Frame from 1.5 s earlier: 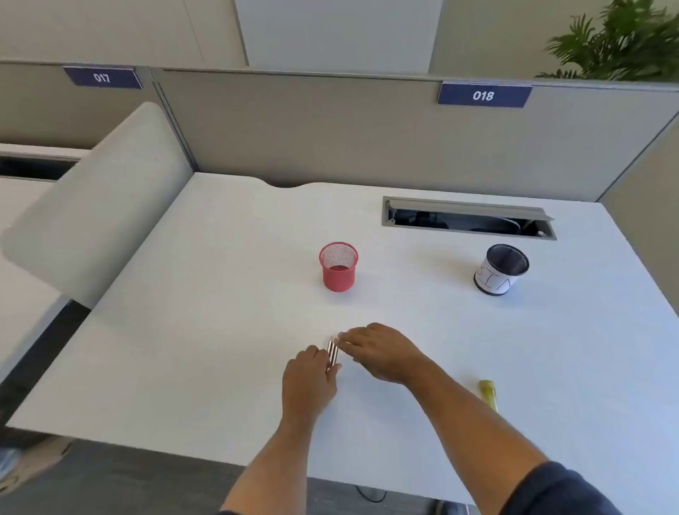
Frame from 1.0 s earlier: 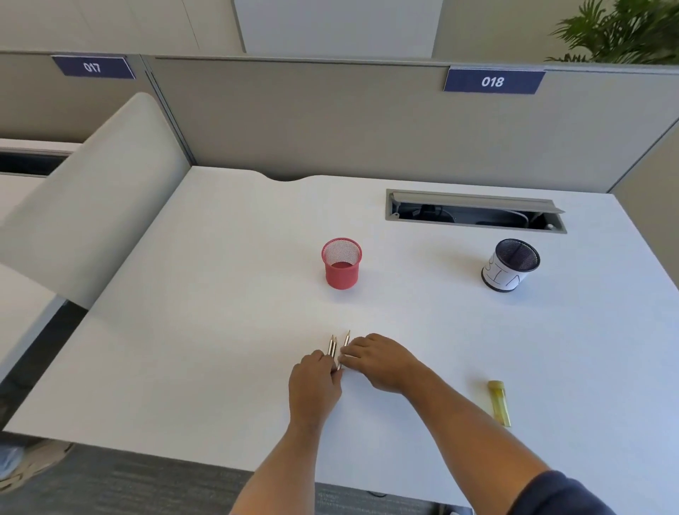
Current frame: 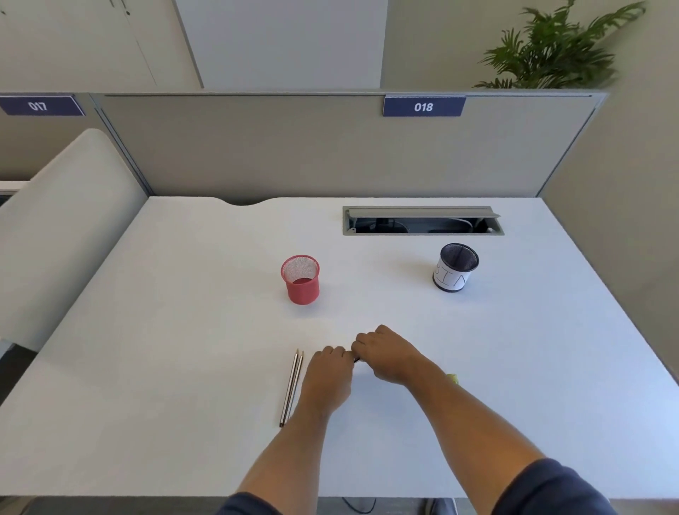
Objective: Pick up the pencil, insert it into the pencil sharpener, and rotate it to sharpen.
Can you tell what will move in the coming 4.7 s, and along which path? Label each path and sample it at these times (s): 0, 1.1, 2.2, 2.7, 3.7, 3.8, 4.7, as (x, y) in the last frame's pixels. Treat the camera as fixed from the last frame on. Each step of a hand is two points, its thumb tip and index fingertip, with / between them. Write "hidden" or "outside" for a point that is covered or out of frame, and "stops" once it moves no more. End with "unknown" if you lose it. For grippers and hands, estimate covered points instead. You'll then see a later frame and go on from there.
striped pencil: (353, 358) (364, 353) (351, 328) (356, 328) (370, 323) (379, 317) (405, 325)
yellow tube pencil sharpener: (453, 380) (444, 394) (365, 343) (370, 339) (379, 344) (375, 347) (353, 331)
left hand: (338, 389)/(343, 378) (348, 372)/(359, 357) (358, 346)/(349, 349) (360, 346)/(354, 347) (368, 347)/(363, 340) (365, 348)/(358, 341) (342, 330)/(342, 326)
right hand: (379, 351)/(364, 353) (445, 373)/(442, 366) (369, 328)/(375, 336) (389, 323)/(386, 339) (392, 310)/(386, 315) (409, 301)/(405, 302) (380, 330)/(371, 325)

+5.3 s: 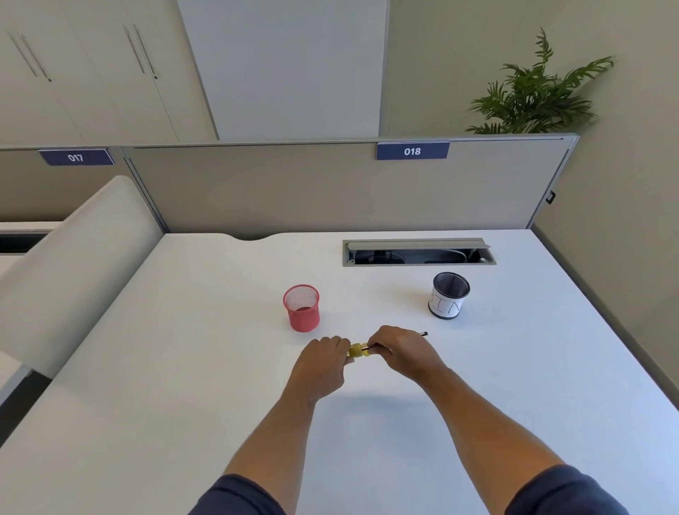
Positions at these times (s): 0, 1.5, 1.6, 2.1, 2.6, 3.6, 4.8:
striped pencil: (393, 343) (372, 349) (372, 352) (376, 348) stops
left hand: (345, 364)/(341, 360) (335, 368)/(338, 350) (334, 365)/(339, 351) (341, 361)/(338, 354) (337, 360)/(335, 352) (353, 351)/(349, 347) (343, 359)/(338, 352)
right hand: (375, 347)/(373, 347) (364, 345)/(368, 361) (364, 346)/(367, 364) (369, 341)/(376, 349) (365, 355)/(369, 353) (382, 341)/(382, 352) (372, 344)/(374, 348)

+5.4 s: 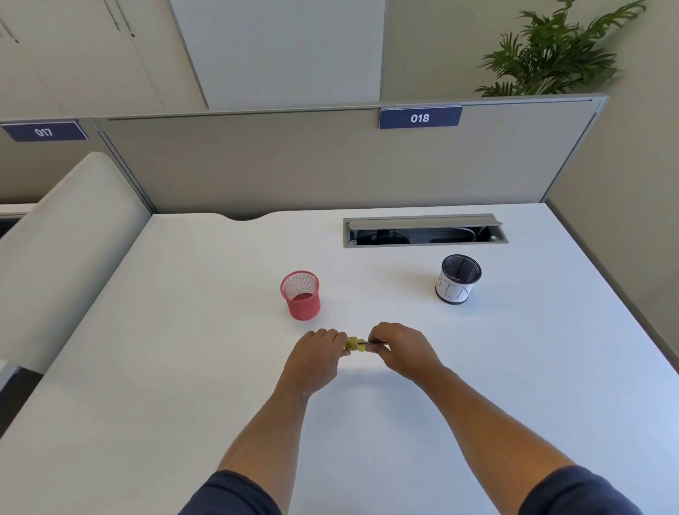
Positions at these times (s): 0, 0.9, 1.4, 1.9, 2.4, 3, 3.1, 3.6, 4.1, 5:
striped pencil: (379, 343) (378, 350) (379, 351) (385, 358) (376, 360) (382, 353) (381, 358) (397, 346) (393, 364) (390, 369)
yellow tube pencil sharpener: (349, 344) (347, 351) (351, 353) (350, 353) (346, 360) (353, 354) (353, 356) (357, 351) (356, 357) (356, 369)
left hand: (343, 353)/(336, 350) (340, 367)/(334, 359) (343, 366)/(337, 364) (340, 368)/(338, 360) (334, 394)/(333, 368) (343, 376)/(338, 367) (341, 380)/(339, 364) (346, 365)/(342, 362) (344, 374)/(342, 360) (343, 396)/(339, 379)
right hand: (370, 344)/(375, 346) (369, 348)/(374, 355) (375, 352)/(378, 354) (374, 364)/(377, 358) (371, 354)/(375, 368) (377, 351)/(382, 354) (378, 352)/(382, 361) (384, 352)/(387, 354) (379, 371)/(383, 362) (378, 372)/(387, 371)

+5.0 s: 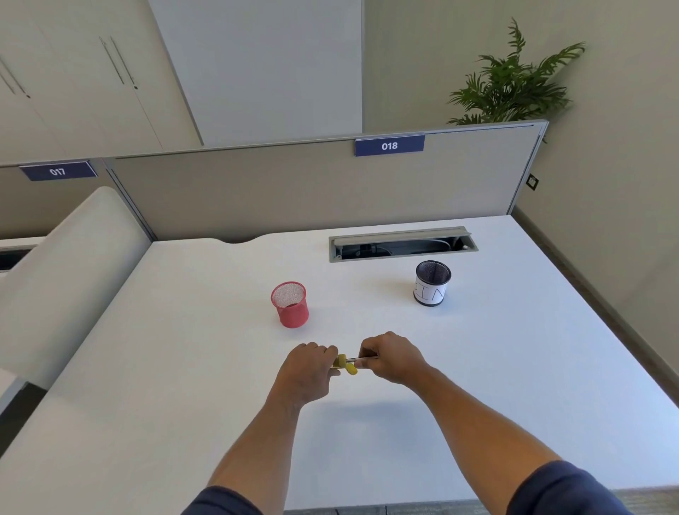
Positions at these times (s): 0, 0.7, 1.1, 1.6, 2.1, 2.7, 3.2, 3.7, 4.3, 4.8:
striped pencil: (369, 359) (367, 361) (363, 356) (362, 347) (365, 354) (360, 361) (366, 347) (359, 362) (373, 347) (361, 359)
left hand: (328, 387)/(323, 370) (326, 385)/(325, 368) (323, 371)/(320, 361) (325, 369)/(319, 355) (327, 370)/(320, 361) (321, 375)/(323, 363) (331, 371)/(321, 366) (322, 373)/(322, 361) (332, 366)/(322, 366) (318, 381)/(317, 367)
right hand: (358, 362)/(367, 362) (355, 369)/(367, 369) (351, 357)/(355, 357) (353, 342)/(359, 349) (357, 361)/(360, 358) (354, 355)/(358, 373) (358, 353)/(361, 353) (351, 361)/(357, 364) (362, 355)/(358, 354) (353, 362)/(352, 369)

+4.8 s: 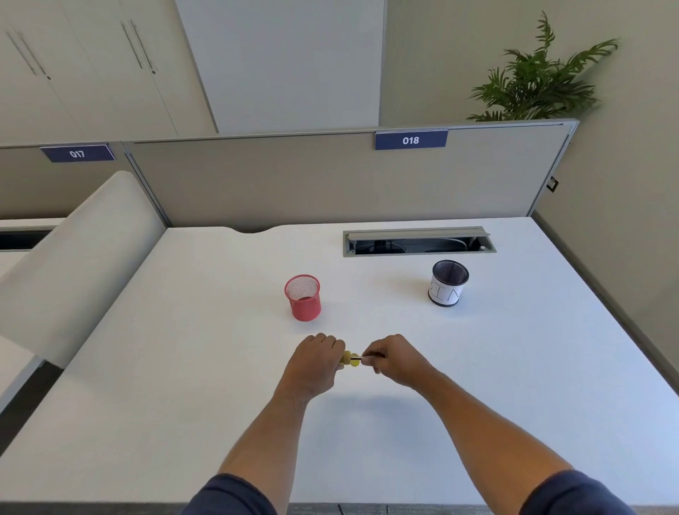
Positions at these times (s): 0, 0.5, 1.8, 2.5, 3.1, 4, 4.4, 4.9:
striped pencil: (376, 357) (377, 352) (375, 360) (368, 359) (374, 344) (376, 345) (372, 350) (375, 338)
yellow tube pencil sharpener: (345, 358) (347, 352) (344, 355) (345, 355) (346, 346) (347, 346) (348, 347) (343, 341)
left hand: (331, 377)/(330, 363) (340, 366)/(333, 359) (333, 369)/(332, 358) (330, 370)/(331, 357) (339, 365)/(334, 356) (336, 367)/(335, 355) (330, 362)/(335, 352) (337, 357)/(332, 351)
right hand: (367, 360)/(366, 367) (372, 356)/(371, 354) (365, 365)/(368, 363) (363, 351)/(367, 371) (367, 341)/(370, 347) (369, 345)/(370, 350) (365, 349)/(368, 357) (368, 338)/(369, 339)

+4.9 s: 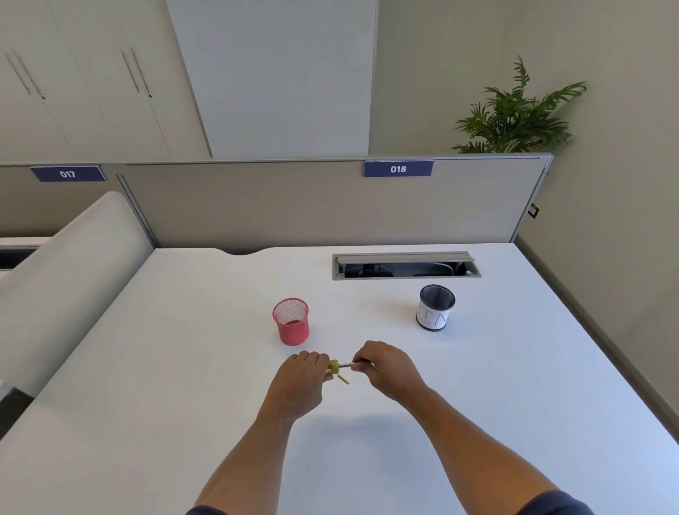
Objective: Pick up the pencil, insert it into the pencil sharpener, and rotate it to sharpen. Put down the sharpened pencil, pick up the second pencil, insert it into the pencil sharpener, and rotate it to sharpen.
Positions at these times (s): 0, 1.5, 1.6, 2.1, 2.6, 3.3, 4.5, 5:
striped pencil: (363, 364) (399, 379) (409, 382) (429, 412) stops
yellow tube pencil sharpener: (331, 367) (322, 375) (321, 376) (314, 374) (314, 377) (302, 359) (295, 364) (300, 366)
striped pencil: hidden hidden hidden (278, 438) (278, 438) (278, 438) (320, 418) (356, 403)
striped pencil: hidden hidden hidden hidden hidden (277, 431) (310, 413) (309, 410)
left hand: (325, 384)/(319, 378) (309, 399)/(310, 382) (308, 400)/(309, 383) (305, 399)/(303, 382) (305, 399)/(303, 382) (296, 375)/(290, 363) (290, 385)/(284, 369) (296, 386)/(289, 371)
right hand: (356, 364)/(357, 365) (400, 383)/(402, 390) (411, 387)/(413, 395) (429, 407)/(429, 409) (423, 402)/(427, 402) (305, 445)/(284, 431) (325, 424)/(325, 425) (359, 402)/(357, 396)

